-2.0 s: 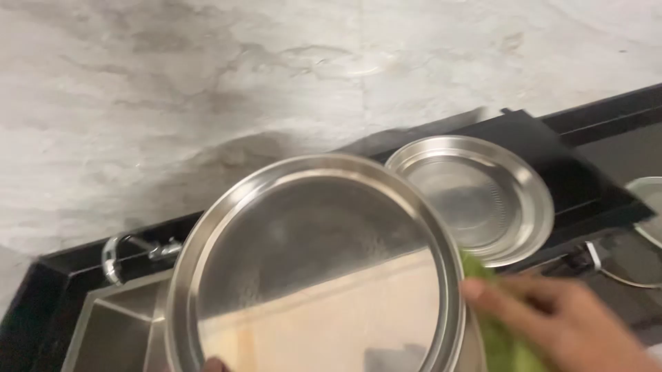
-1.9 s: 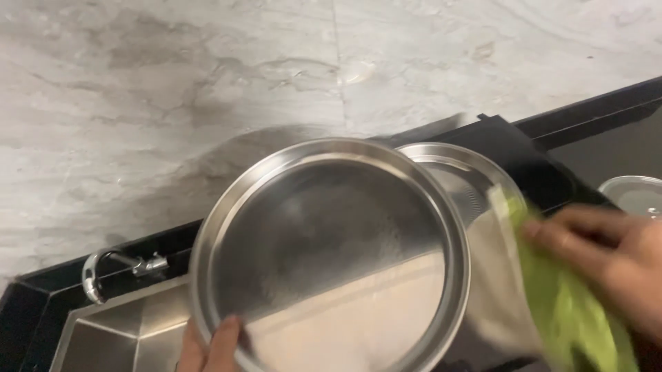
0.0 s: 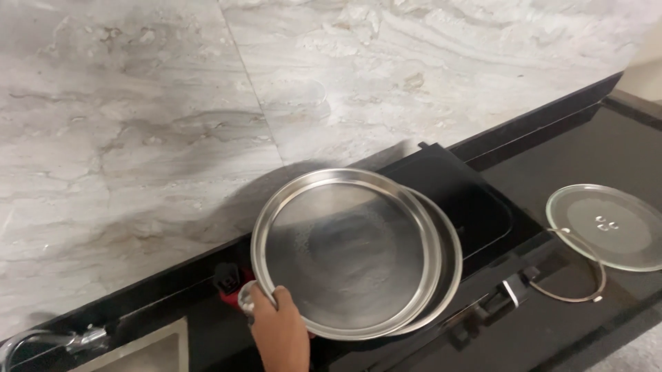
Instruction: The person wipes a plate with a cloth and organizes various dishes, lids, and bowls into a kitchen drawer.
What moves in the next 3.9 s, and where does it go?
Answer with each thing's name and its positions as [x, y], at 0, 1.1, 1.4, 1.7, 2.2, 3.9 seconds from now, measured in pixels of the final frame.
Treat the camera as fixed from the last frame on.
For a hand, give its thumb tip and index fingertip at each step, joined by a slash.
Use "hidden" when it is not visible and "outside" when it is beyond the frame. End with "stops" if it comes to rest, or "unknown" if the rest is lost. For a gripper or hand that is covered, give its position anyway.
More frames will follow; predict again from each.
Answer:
large steel plate: [344, 253] [351, 216] [384, 199] [487, 206] [465, 232] [495, 233]
smaller steel plate: [440, 258] [400, 324] [390, 341] [514, 345] [566, 361] [559, 356]
left hand: [276, 286]/[264, 282] [294, 262]/[269, 266] [321, 252]/[304, 242] [424, 267]/[407, 239] [387, 330]/[369, 304] [492, 311]/[452, 295]

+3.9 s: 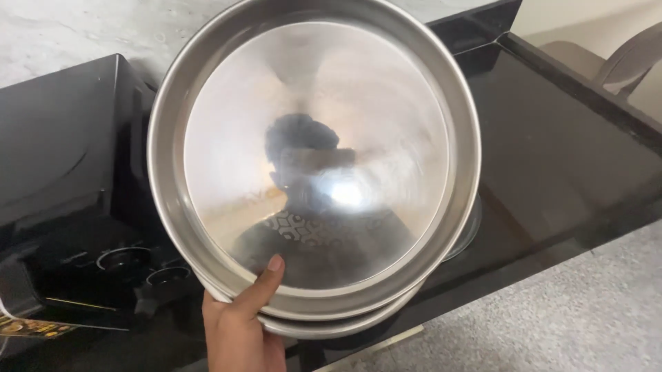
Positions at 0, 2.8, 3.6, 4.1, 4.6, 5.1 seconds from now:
large steel plate: [316, 155] hidden hidden hidden outside outside
smaller steel plate: [331, 327] hidden hidden hidden [327, 362] [338, 371]

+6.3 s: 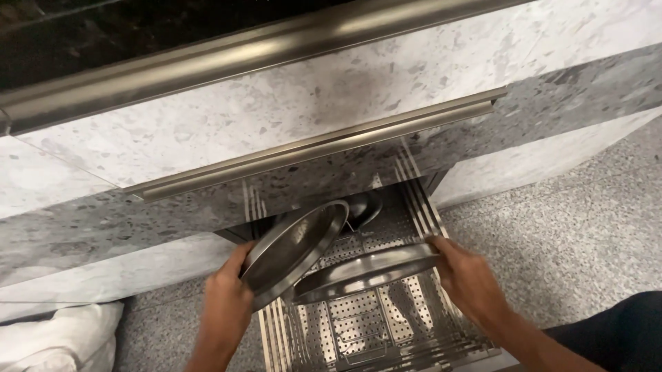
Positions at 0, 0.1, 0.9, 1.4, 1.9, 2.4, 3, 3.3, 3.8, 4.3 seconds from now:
large steel plate: [367, 271] [372, 274] [352, 326] [343, 319] [343, 302] [356, 298] [361, 293] [360, 292] [375, 289] hidden
smaller steel plate: [295, 251] [294, 243] [335, 249] [347, 241] [354, 256] [361, 261] [357, 266] [346, 265] [347, 260] [347, 260]
black round plate: [357, 210] [357, 210] [357, 210] [357, 210] [357, 210] [357, 210] [357, 210] [357, 210] [357, 210] [347, 198]
left hand: [242, 279]/[257, 244] [244, 274]/[256, 237] [278, 283]/[297, 242] [284, 273]/[303, 234] [292, 283]/[308, 250] [304, 279]/[324, 253] [315, 271]/[328, 254] [325, 284]/[316, 262] [301, 241]/[267, 218] [307, 233]/[291, 218]
right hand: [438, 258]/[426, 239] [442, 258]/[438, 244] [418, 314]/[402, 287] [406, 317]/[388, 291] [396, 300]/[390, 279] [396, 298]/[394, 282] [391, 299]/[395, 287] [388, 302]/[390, 275] [386, 284]/[387, 267] [387, 275]/[389, 269]

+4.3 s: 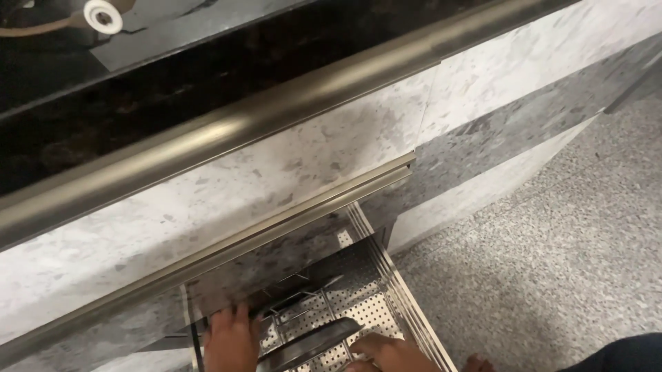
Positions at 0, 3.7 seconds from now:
black round plate: [281, 297] [302, 364]
left hand: [262, 320]/[242, 304] outside
right hand: [352, 366]/[356, 350] outside

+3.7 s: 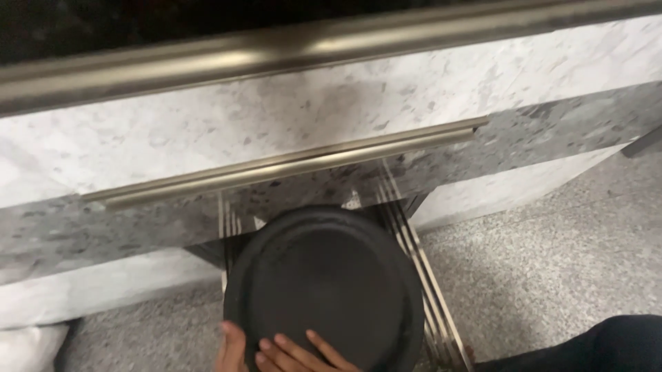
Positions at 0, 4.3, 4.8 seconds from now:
black round plate: [324, 300] [296, 320] [242, 315]
right hand: outside/[265, 355] outside/[219, 354] outside

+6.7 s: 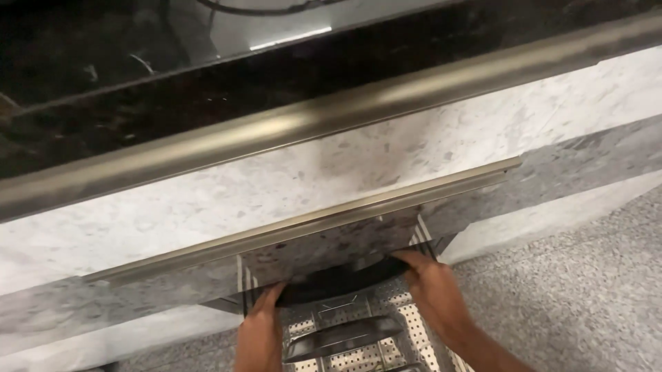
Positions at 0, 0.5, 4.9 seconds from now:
kitchen drawer with steel rack: [357, 346] [357, 346] [392, 289]
left hand: [269, 313]/[280, 282] [284, 292]/[284, 280] unknown
right hand: [408, 273]/[396, 252] [400, 265]/[397, 258] [350, 320]/[326, 300]

